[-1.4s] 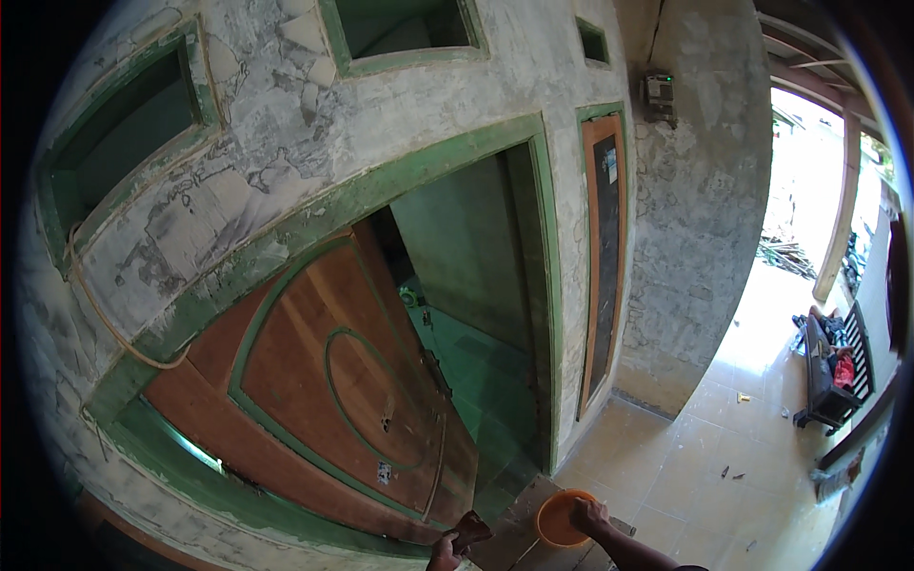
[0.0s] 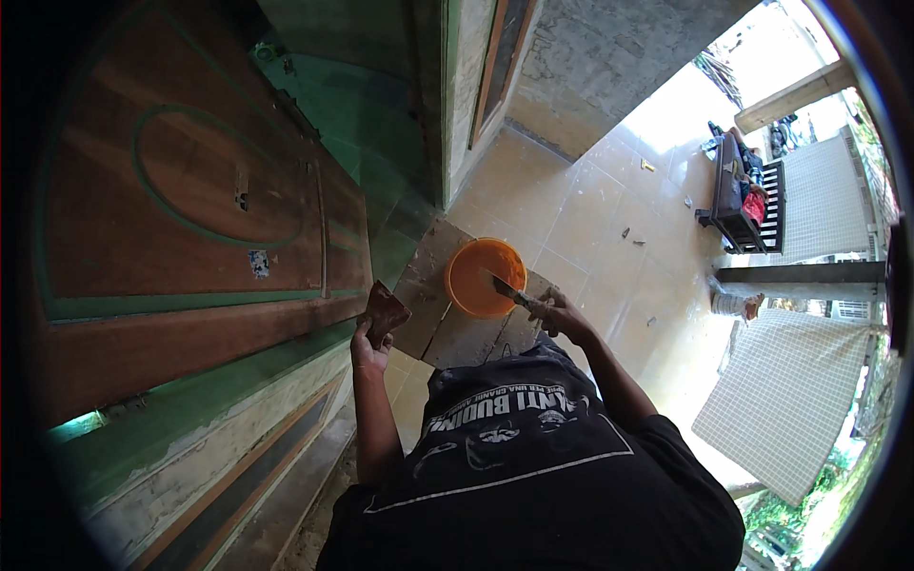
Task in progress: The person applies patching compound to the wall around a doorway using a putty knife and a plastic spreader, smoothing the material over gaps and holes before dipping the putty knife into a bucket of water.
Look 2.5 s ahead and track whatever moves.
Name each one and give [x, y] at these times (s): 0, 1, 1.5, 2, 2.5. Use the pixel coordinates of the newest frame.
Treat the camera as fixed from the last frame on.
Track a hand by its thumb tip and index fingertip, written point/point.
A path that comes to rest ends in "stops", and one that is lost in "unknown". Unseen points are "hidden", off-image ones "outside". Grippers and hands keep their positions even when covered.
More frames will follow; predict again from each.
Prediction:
red plastic spreader: [384, 311] [489, 297] [501, 288] [460, 293] [502, 278]
left hand: [368, 317]/[368, 312] [481, 324]/[487, 305] [493, 319]/[500, 294] [442, 290]/[443, 291] [493, 301]/[497, 284]
right hand: [536, 300]/[539, 304] [527, 297]/[526, 310] [536, 312]/[532, 326] [533, 319]/[539, 304] [523, 304]/[525, 290]

